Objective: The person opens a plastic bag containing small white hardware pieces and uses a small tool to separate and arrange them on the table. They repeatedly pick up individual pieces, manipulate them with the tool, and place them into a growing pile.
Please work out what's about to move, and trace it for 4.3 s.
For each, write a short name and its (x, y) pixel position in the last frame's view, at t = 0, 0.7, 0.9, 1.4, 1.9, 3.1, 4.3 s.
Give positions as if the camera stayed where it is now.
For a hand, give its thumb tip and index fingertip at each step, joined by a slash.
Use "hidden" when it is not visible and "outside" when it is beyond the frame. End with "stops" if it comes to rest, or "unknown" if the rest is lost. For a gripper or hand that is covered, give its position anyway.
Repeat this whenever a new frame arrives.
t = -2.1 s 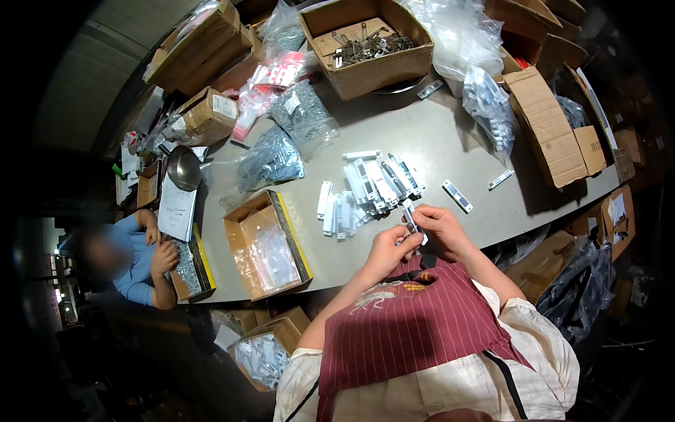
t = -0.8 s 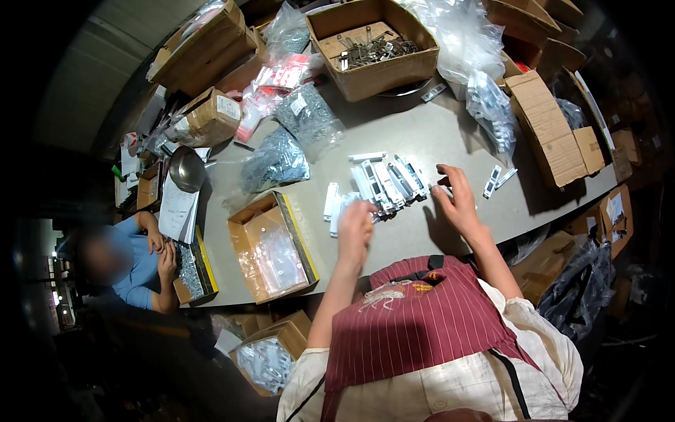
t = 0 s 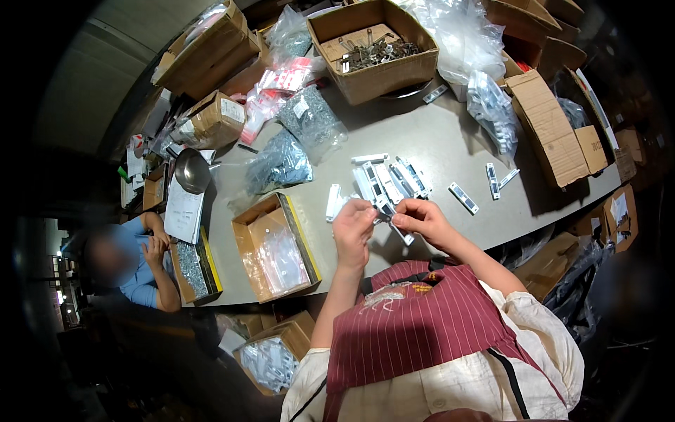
white window latch: (395, 225) (406, 209) (405, 213) (464, 166) (492, 169) stops
white window latch: hidden hidden hidden (415, 178) (419, 178) (437, 182) (419, 214)
small metal tool: hidden (394, 221) (399, 221) (386, 237) (378, 268) (378, 265) (391, 247)
left hand: (367, 209)/(367, 210) (397, 219)/(403, 234) (404, 224)/(404, 238) (385, 244)/(380, 260) (365, 278)/(364, 283) (369, 282)/(373, 276) (399, 229)/(410, 235)
right hand: (396, 217)/(398, 224) (409, 204)/(408, 212) (404, 210)/(408, 215) (464, 172)/(468, 172) (421, 178)/(427, 176) (440, 180)/(431, 179) (426, 224)/(421, 209)

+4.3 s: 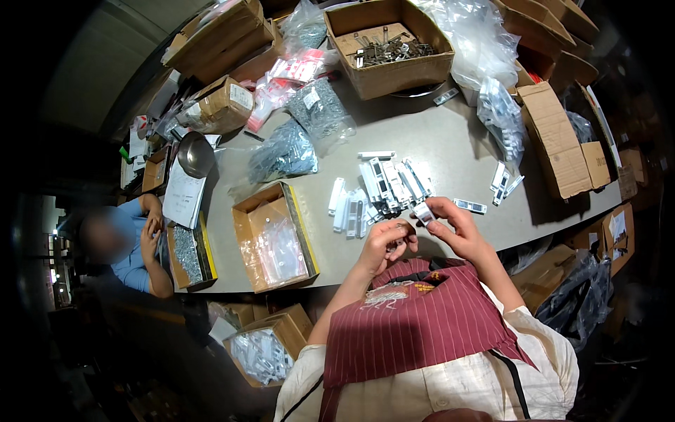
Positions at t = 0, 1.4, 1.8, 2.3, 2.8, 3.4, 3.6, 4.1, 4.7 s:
white window latch: (424, 213) (431, 202) (413, 223) (425, 210) (416, 216) (476, 174) (485, 178) (484, 180) (491, 183)
left hand: (402, 228)/(412, 235) (394, 220)/(398, 233) (386, 217)/(399, 219) (424, 234)/(414, 238) (416, 244)/(407, 236) (364, 226)/(373, 235) (305, 207)/(316, 214) (235, 171)/(236, 178) (241, 157)/(245, 145)
right hand: (430, 224)/(426, 209) (425, 206)/(420, 207) (415, 207)/(400, 215) (430, 191)/(417, 193) (414, 205)/(409, 206) (472, 175)/(475, 169) (486, 180)/(489, 169) (485, 182)/(486, 170) (424, 185)/(431, 173)

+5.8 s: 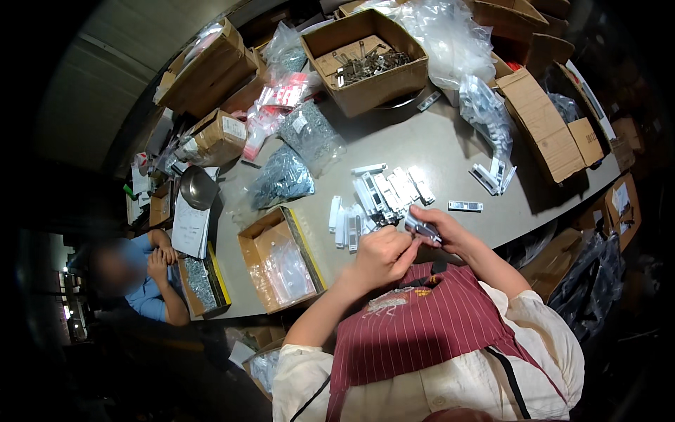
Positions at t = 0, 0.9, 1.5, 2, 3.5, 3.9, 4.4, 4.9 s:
white window latch: (423, 228) (421, 218) (417, 226) (407, 227) (417, 232) (417, 232) (462, 178) (468, 165)
small metal tool: hidden hidden hidden hidden hidden hidden (387, 249) (406, 254)
left hand: (415, 243)/(404, 248) (411, 228)/(408, 240) (425, 248)/(411, 243) (426, 257)/(411, 247) (414, 230)/(413, 240) (413, 232)/(410, 244) (388, 226)/(396, 238) (414, 236)/(419, 244)
right hand: (415, 209)/(412, 232) (423, 195)/(414, 210) (411, 214)/(416, 223) (405, 219)/(416, 230) (417, 212)/(407, 219) (414, 207)/(400, 223) (464, 168)/(465, 179) (422, 195)/(427, 183)

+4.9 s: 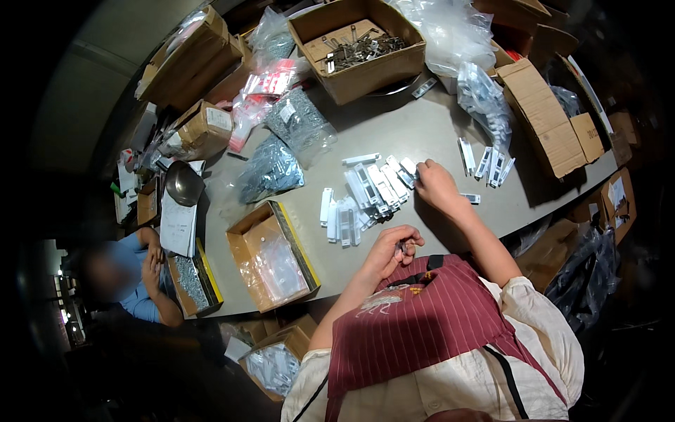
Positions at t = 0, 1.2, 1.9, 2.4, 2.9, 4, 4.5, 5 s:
white window latch: (411, 170) (426, 237) (426, 233) (420, 226) (410, 224) (410, 215) (420, 209) (413, 220)
small metal tool: (402, 248) hidden hidden hidden (392, 234) hidden (391, 233) hidden
left hand: (410, 230)/(415, 238) (410, 230)/(401, 231) (408, 230)/(396, 238) (410, 238)/(399, 249) (387, 214)/(397, 226) (419, 226)/(417, 240) (394, 240)/(400, 250) (416, 226)/(418, 241)
right hand: (417, 185)/(422, 173) (417, 217)/(411, 233) (414, 219)/(411, 232) (415, 205)/(410, 221) (406, 203)/(396, 218) (413, 201)/(412, 205) (422, 183)/(412, 206) (418, 196)/(408, 211)

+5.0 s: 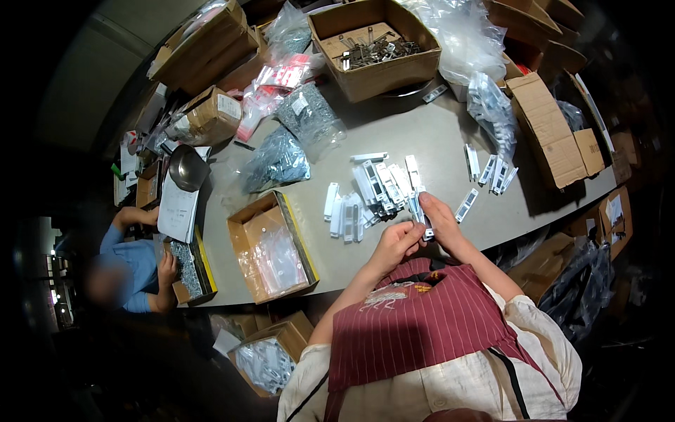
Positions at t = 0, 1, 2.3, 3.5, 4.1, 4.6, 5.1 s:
white window latch: (422, 216) (490, 172) stops
white window latch: hidden hidden (403, 209) (402, 236) (423, 203) (408, 217) (436, 197)
left hand: (421, 226)/(421, 241) (221, 171)/(231, 178) (380, 206)/(373, 205) (375, 224)/(384, 236) (377, 229)/(382, 238) (408, 223)/(407, 233) (408, 232)/(401, 244)
right hand: (424, 197)/(413, 210) (482, 169)/(484, 174) (402, 201)/(400, 209) (398, 219)/(397, 231) (427, 186)/(415, 200) (407, 209)/(404, 211) (432, 187)/(434, 192)

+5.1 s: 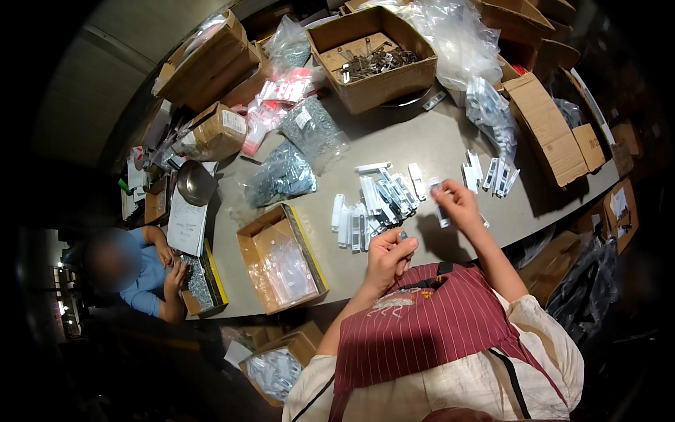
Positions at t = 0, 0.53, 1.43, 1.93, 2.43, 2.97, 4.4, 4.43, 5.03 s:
white window latch: (439, 203) (445, 159) stops
white window latch: (417, 181) (416, 175) (436, 208) (419, 225) (421, 223) (453, 191) (452, 177) stops
white window latch: hidden hidden hidden hidden hidden hidden (405, 221) (409, 227) (427, 216)
small metal tool: (402, 237) (416, 246) (401, 238) (403, 247) (404, 255) (405, 264) (383, 228) (385, 228) (391, 252)
left hand: (413, 238)/(407, 251) (423, 244)/(429, 244) (394, 229)/(399, 236) (425, 231)/(428, 248) (425, 239)/(423, 257) (398, 254)/(409, 273) (395, 215)/(398, 226) (397, 216)/(399, 229) (392, 227)/(406, 239)
right hand: (435, 193)/(437, 198) (416, 179)/(425, 173) (434, 190)/(426, 210) (416, 210)/(413, 218) (415, 222)/(421, 220) (447, 177)/(454, 182) (407, 228)/(414, 217) (409, 229)/(415, 222) (426, 206)/(418, 212)

